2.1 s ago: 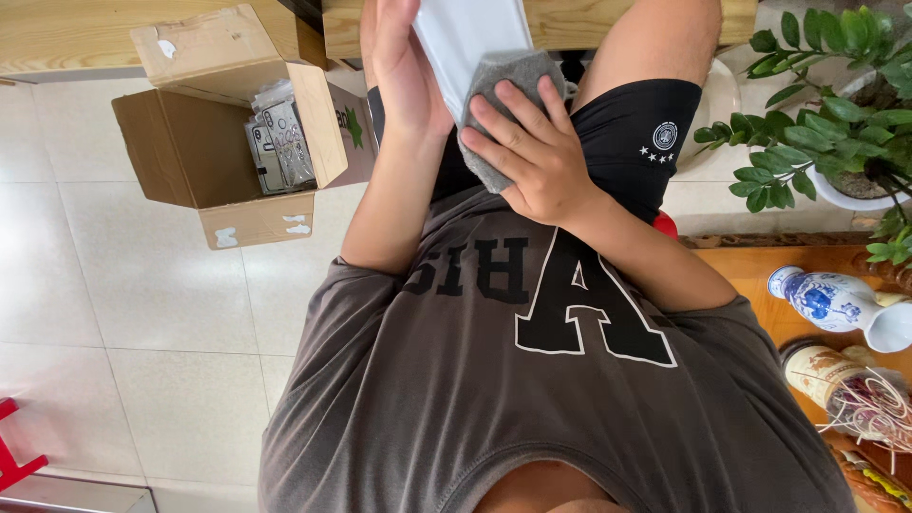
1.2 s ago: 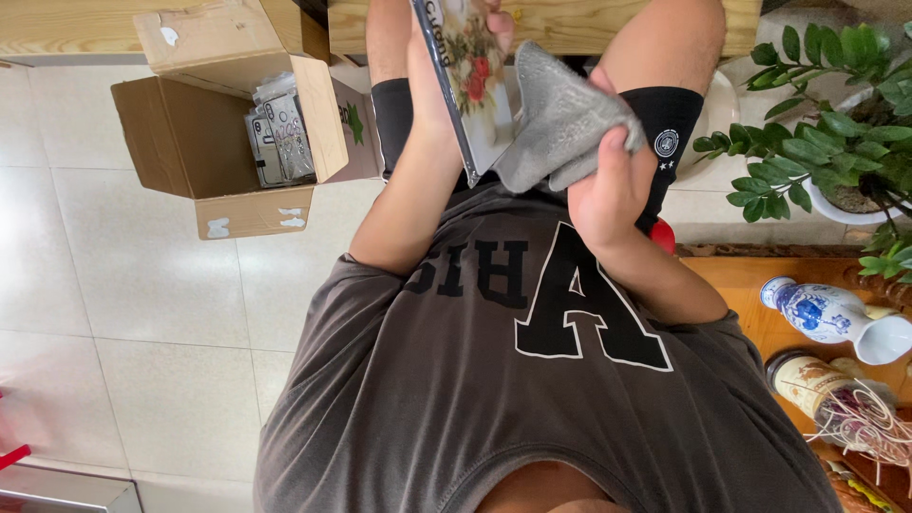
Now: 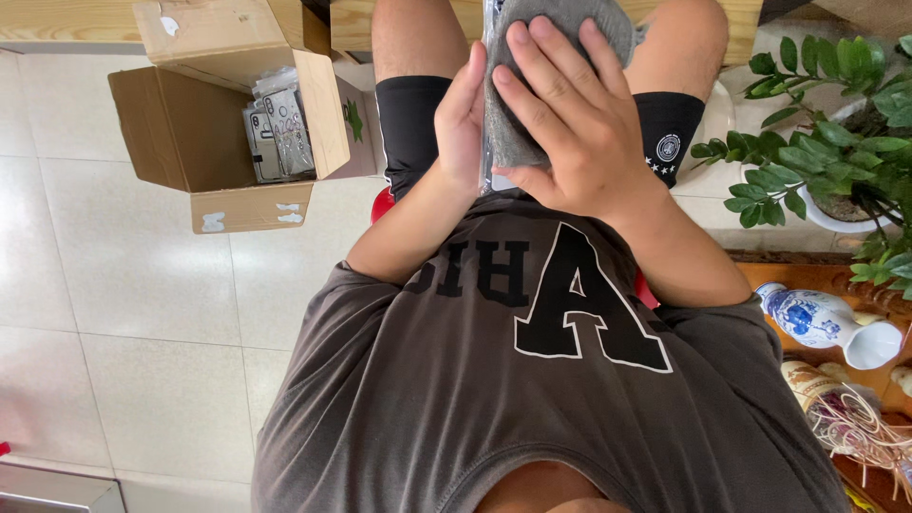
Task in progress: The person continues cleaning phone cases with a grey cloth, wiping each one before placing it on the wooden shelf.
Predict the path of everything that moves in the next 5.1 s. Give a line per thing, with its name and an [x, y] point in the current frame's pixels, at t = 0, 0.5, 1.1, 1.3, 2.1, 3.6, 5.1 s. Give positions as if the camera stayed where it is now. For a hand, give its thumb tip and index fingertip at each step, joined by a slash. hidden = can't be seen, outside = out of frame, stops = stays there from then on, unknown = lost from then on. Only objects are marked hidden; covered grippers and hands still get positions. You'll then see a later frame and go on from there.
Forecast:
grey cleaning cloth: [553, 71] [567, 54] [520, 124] [533, 116] [555, 134] [544, 147] [538, 113]
phone case with red flower print: [502, 93] [513, 97] [513, 43] [490, 37] [537, 48] [538, 30] outside
left hand: [481, 54]/[535, 37] [484, 64]/[550, 39] [462, 5]/outside outside [515, 64]/outside outside unknown
right hand: [500, 171]/[496, 75] [501, 152]/[501, 41] [505, 180]/[473, 144] [537, 145]/[528, 118] [564, 99]/[550, 98] [552, 104]/[545, 92] [551, 88]/[534, 77]

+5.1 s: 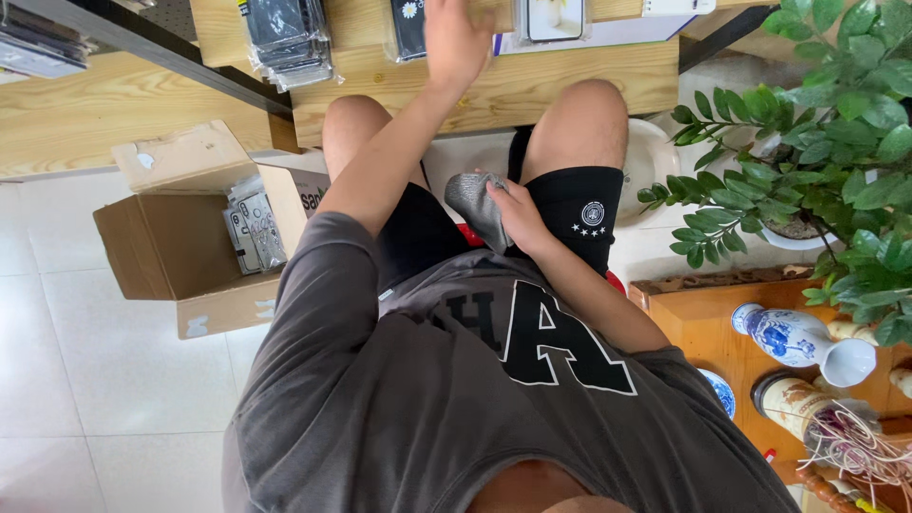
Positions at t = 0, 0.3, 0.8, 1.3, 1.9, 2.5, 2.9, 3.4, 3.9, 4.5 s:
grey cleaning cloth: [479, 205] [476, 208] [478, 211] [478, 211] [521, 176] [494, 230] [557, 174] [446, 218] [470, 214] [446, 245]
black daisy phone case in clear bag: [410, 20] [410, 20] [410, 47] [409, 82] [400, 148] [450, 165] [434, 172] [419, 236] [453, 231] [433, 194]
right hand: [486, 185]/[471, 174] [482, 186]/[469, 189] [487, 187]/[475, 193] [491, 187]/[481, 189] [544, 184]/[528, 150] [496, 212]/[499, 189] [547, 191]/[566, 214] [466, 307]/[432, 209] [439, 287]/[438, 178] [437, 290]/[421, 234]

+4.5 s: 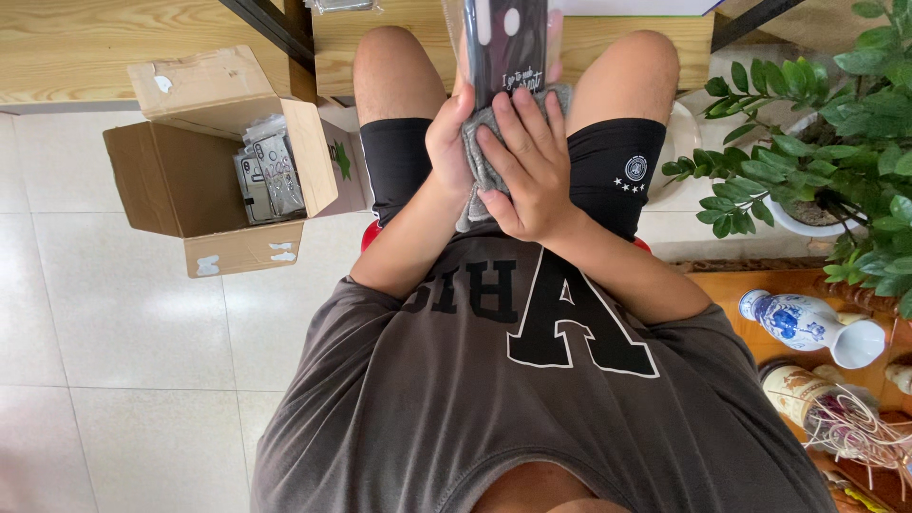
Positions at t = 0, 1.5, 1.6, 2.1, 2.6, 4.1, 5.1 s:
grey cleaning cloth: [506, 150] [520, 158] [559, 116] [516, 78] [528, 121] [535, 35] [546, 139]
black daisy phone case in clear bag: [509, 78] [449, 64] [447, 62] [478, 75] [453, 50] [517, 110] [485, 78]
left hand: [465, 86]/[489, 23] [450, 74]/[417, 7] [456, 83]/[424, 14] [476, 114]/[452, 49] [429, 56]/[413, 18] [510, 108]/[537, 85] [473, 77]/[474, 21]
right hand: [492, 198]/[479, 138] [544, 169]/[536, 121] [586, 135]/[579, 89] [526, 114]/[528, 65] [542, 126]/[540, 88] [511, 80]/[502, 30] [566, 136]/[567, 107]

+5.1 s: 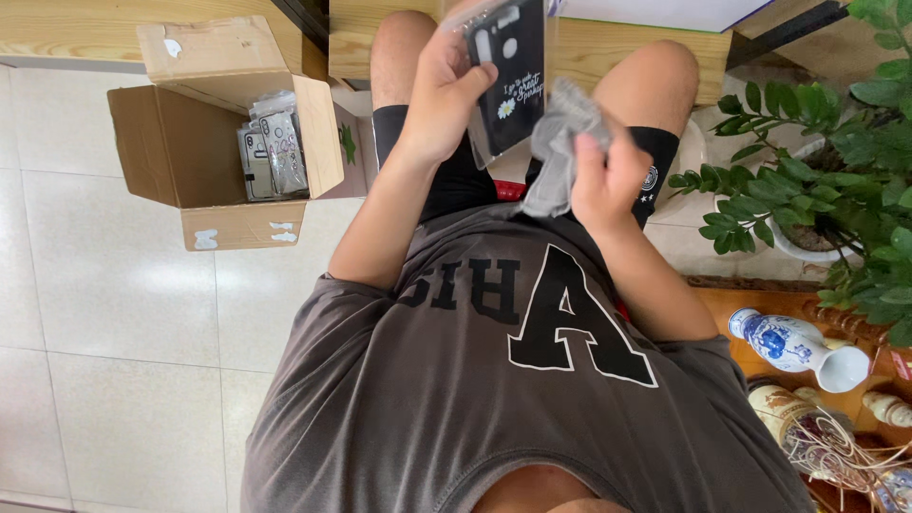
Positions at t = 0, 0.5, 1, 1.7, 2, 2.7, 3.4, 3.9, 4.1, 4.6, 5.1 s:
grey cleaning cloth: [563, 145] [563, 69] [626, 75] [756, 97] [638, 99] [597, 77] [566, 90] [580, 114] [576, 100] [593, 93] [596, 59]
black daisy phone case in clear bag: [509, 78] [524, 135] [534, 127] [463, 110] [502, 157] [518, 176] [475, 143] [495, 154] [490, 147] [485, 91] [532, 88]
left hand: [497, 76]/[503, 20] [535, 147]/[548, 138] [525, 97]/[507, 11] [452, 46]/[480, 53] [519, 132]/[555, 92] [534, 150]/[569, 80] [495, 100]/[525, 47] [517, 100]/[552, 56] [516, 87]/[550, 44] [488, 42]/[528, 23] [493, 78]/[545, 25]
right hand: [584, 144]/[587, 115] [518, 132]/[500, 60] [671, 43]/[632, 55] [847, 122]/[835, 36] [712, 89]/[658, 53] [637, 84]/[614, 44] [605, 78]/[607, 83] [615, 91]/[587, 96] [594, 121]/[578, 72] [582, 109]/[598, 82] [546, 120]/[553, 70]

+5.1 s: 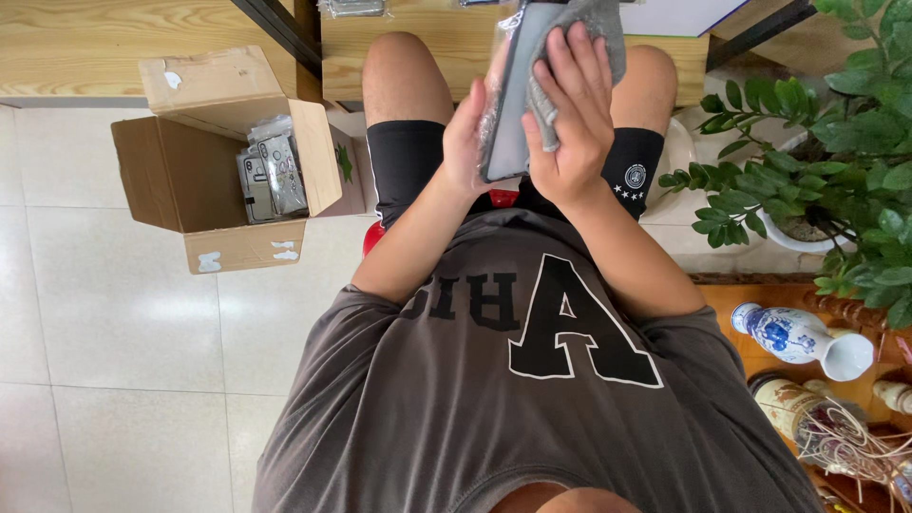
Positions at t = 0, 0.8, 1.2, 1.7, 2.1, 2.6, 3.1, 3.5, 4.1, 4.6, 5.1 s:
grey cleaning cloth: [573, 60] [513, 114] [604, 106] [549, 59] [519, 127] [563, 139] [625, 103] [717, 55] [624, 2] [535, 74] [555, 140]
black daisy phone case in clear bag: [516, 93] [509, 61] [485, 62] [504, 112] [515, 66] [499, 69] [508, 55] [512, 48] [552, 90] [520, 36] [521, 49]
left hand: [478, 85]/[525, 34] [464, 54]/outside [457, 60]/outside [447, 108]/[496, 29] [461, 77]/[462, 4] [469, 83]/outside [480, 93]/outside [497, 102]/[454, 4] [530, 132]/[516, 33] [443, 89]/outside [482, 77]/outside
right hand: [530, 119]/[534, 72] [478, 174]/[468, 132] [637, 110]/[638, 80] [494, 106]/[480, 41] [475, 187]/[461, 140] [602, 140]/[588, 117] [671, 118]/[693, 87] [768, 99]/[820, 64] [616, 64]/outside [487, 151]/[464, 104] [569, 151]/[563, 129]

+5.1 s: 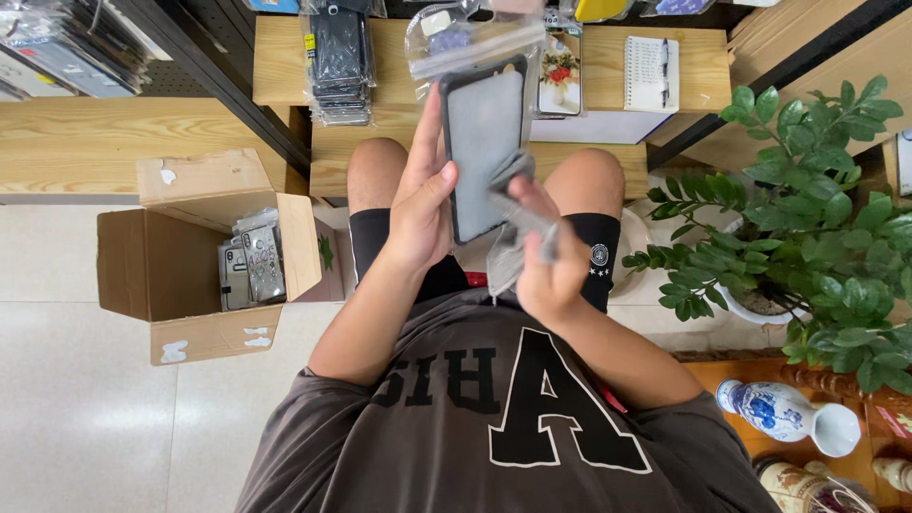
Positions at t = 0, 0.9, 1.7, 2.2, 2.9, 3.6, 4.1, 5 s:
grey cleaning cloth: [520, 221] [493, 186] [619, 112] [482, 183] [573, 165] [496, 149] [491, 124] [479, 202]
black daisy phone case in clear bag: [484, 148] [481, 144] [492, 165] [470, 137] [457, 147] [470, 204] [462, 188] [448, 159]
left hand: [453, 169]/[438, 99] [431, 185]/[432, 106] [454, 186]/[441, 111] [415, 172]/[412, 99] [433, 160]/[401, 98] [484, 215]/[485, 136] [496, 213]/[506, 176] [437, 168]/[404, 69]
right hand: [533, 230]/[526, 212] [469, 237]/[439, 207] [585, 143]/[598, 68] [454, 227]/[427, 196] [602, 149]/[596, 117] [509, 130]/[495, 89] [469, 183]/[447, 142] [490, 235]/[467, 207]

